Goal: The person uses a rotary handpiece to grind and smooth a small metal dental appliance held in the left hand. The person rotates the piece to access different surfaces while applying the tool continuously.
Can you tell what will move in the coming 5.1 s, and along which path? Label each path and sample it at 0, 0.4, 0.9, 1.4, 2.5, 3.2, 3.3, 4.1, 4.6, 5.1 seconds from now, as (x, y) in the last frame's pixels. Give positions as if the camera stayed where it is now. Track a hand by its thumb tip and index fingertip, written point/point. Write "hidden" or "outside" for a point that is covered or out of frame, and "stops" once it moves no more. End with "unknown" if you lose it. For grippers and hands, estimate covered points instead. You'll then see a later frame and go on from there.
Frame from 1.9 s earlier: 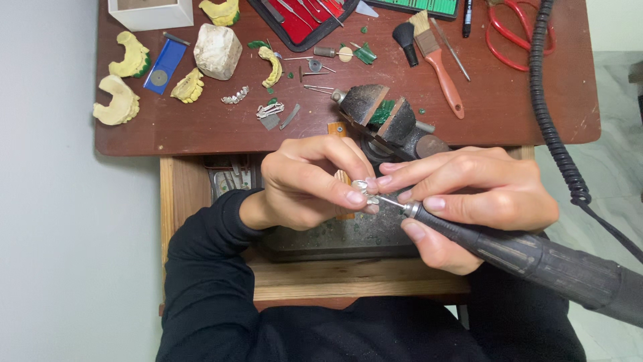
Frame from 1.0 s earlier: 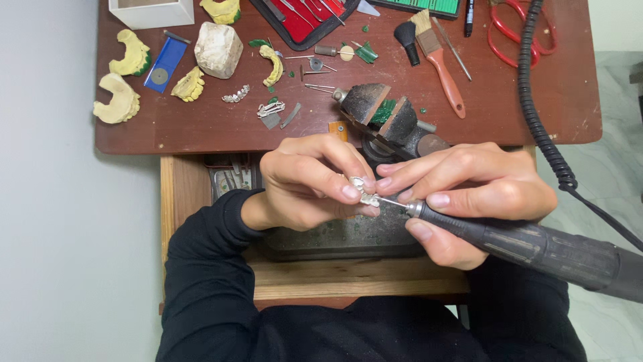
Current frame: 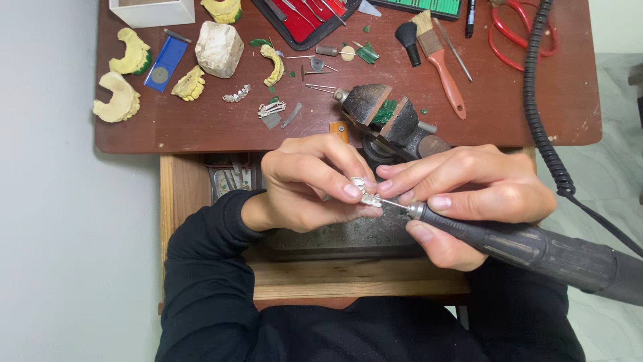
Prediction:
small silver dental appliance: (367, 194) (367, 194) (358, 181) (367, 184) (362, 196) (363, 198) (363, 198) (368, 191) (371, 182) (374, 182)
black rotary handpiece with coiled cord: (532, 249) (535, 248) (542, 236) (534, 245) (528, 256) (528, 255) (528, 254) (539, 235) (535, 233) (525, 230)
left hand: (375, 218)/(354, 198) (375, 217)/(356, 197) (368, 200)/(345, 186) (370, 212)/(356, 179) (372, 221)/(352, 205) (371, 225)/(353, 203) (372, 224)/(352, 201) (374, 219)/(358, 198) (377, 208)/(369, 191) (369, 206)/(370, 197)
right hand: (415, 221)/(441, 207) (416, 217)/(442, 206) (435, 214)/(464, 196) (418, 219)/(444, 202) (405, 225)/(436, 214) (411, 229)/(437, 213) (410, 226)/(439, 212) (425, 221)/(449, 204) (422, 218)/(444, 204) (403, 225)/(431, 204)

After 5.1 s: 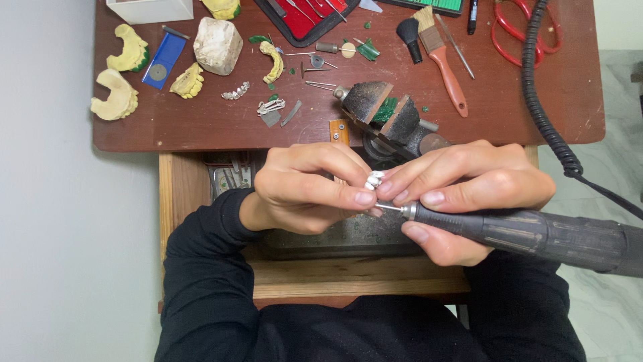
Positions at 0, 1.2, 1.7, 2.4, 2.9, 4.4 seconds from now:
small silver dental appliance: (374, 182) (375, 184) (375, 185) (375, 187) (369, 189) (371, 203)
black rotary handpiece with coiled cord: (528, 232) (537, 226) (531, 231) (537, 231) (532, 275) (527, 254)
left hand: (369, 206)/(369, 197) (368, 212)/(370, 201) (367, 208)/(371, 200) (365, 209)/(369, 205) (369, 210)/(365, 208) (359, 216)/(371, 221)
right hand: (403, 226)/(432, 205) (422, 220)/(440, 203) (408, 224)/(433, 206) (417, 223)/(441, 207) (413, 230)/(443, 222) (410, 229)/(432, 212)

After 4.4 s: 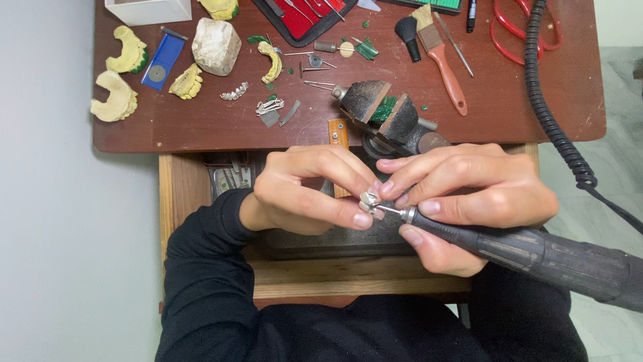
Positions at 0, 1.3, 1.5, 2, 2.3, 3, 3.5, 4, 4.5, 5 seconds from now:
small silver dental appliance: (369, 202) (364, 198) (368, 199) (365, 200) (365, 201) (365, 200) (370, 204) (365, 210) stops
black rotary handpiece with coiled cord: (524, 252) (528, 251) (525, 250) (537, 243) (525, 263) (520, 273) (523, 262) (526, 262) (522, 277) (523, 275)
left hand: (356, 216)/(368, 220) (358, 209)/(361, 213) (362, 212)/(365, 216) (356, 211)/(363, 214) (358, 212)/(364, 217) (354, 208)/(364, 215) (366, 213)/(370, 218) (367, 222)/(365, 221) stops
right hand: (407, 228)/(430, 211) (413, 224)/(439, 213) (407, 227)/(430, 210) (424, 223)/(445, 210) (409, 229)/(433, 215) (407, 228)/(427, 217) (409, 232)/(429, 215) (411, 235)/(432, 218) (414, 231)/(430, 225) (410, 234)/(432, 224)

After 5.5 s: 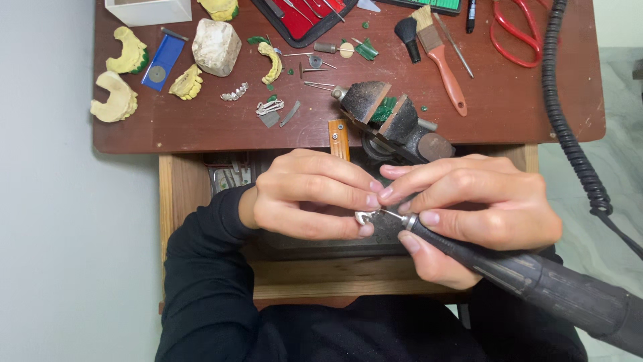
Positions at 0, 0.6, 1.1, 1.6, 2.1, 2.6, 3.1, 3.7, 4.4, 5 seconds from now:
small silver dental appliance: (365, 216) (364, 198) (356, 207) (360, 208) (367, 212) (371, 211) (373, 208) (378, 212) (379, 210) (374, 217)
black rotary handpiece with coiled cord: (522, 277) (573, 239) (552, 239) (526, 277) (520, 274) (516, 271) (518, 273) (527, 270) (519, 273) (519, 281)
left hand: (373, 225)/(363, 224) (353, 200)/(343, 202) (365, 230)/(353, 194) (372, 230)/(343, 202) (359, 211)/(352, 202) (359, 210)/(357, 209) (368, 210)/(361, 204) (368, 210)/(367, 210) (374, 226)/(371, 219) (359, 230)/(357, 228)
right hand: (412, 233)/(430, 224) (479, 211)/(513, 199) (436, 220)/(462, 197) (410, 241)/(440, 227) (406, 238)/(434, 223) (395, 233)/(426, 220) (396, 229)/(427, 219) (416, 242)/(442, 223) (402, 232)/(426, 222) (403, 240)/(428, 231)

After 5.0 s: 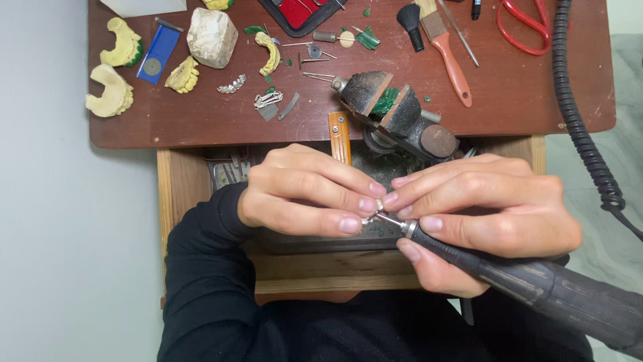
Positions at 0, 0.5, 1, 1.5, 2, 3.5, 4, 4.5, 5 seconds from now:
black rotary handpiece with coiled cord: (522, 281) (534, 276) (526, 263) (523, 262) (525, 260) (526, 260) (527, 259) (530, 241) (527, 239)
right hand: (403, 237)/(428, 228) (420, 240)/(450, 226) (408, 235)/(440, 215) (405, 238)/(429, 218) (405, 236)/(428, 219) (407, 238)/(426, 218) (405, 236)/(424, 218) (412, 229)/(432, 211) (403, 229)/(428, 210)

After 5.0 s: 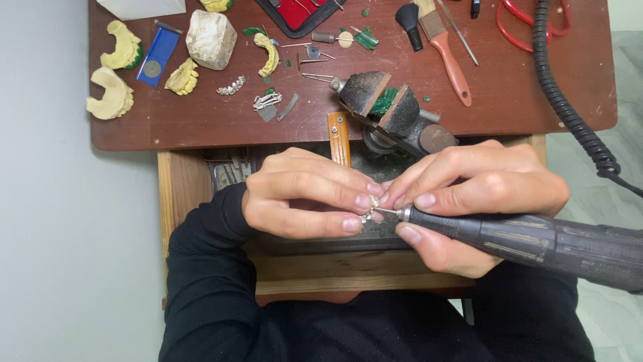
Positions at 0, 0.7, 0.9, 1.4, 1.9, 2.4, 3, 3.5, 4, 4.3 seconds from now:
right hand: (401, 229)/(426, 210) (399, 225)/(423, 206) (404, 227)/(427, 210) (414, 226)/(435, 208) (405, 227)/(429, 208) (404, 227)/(424, 209) (410, 223)/(428, 204) stops

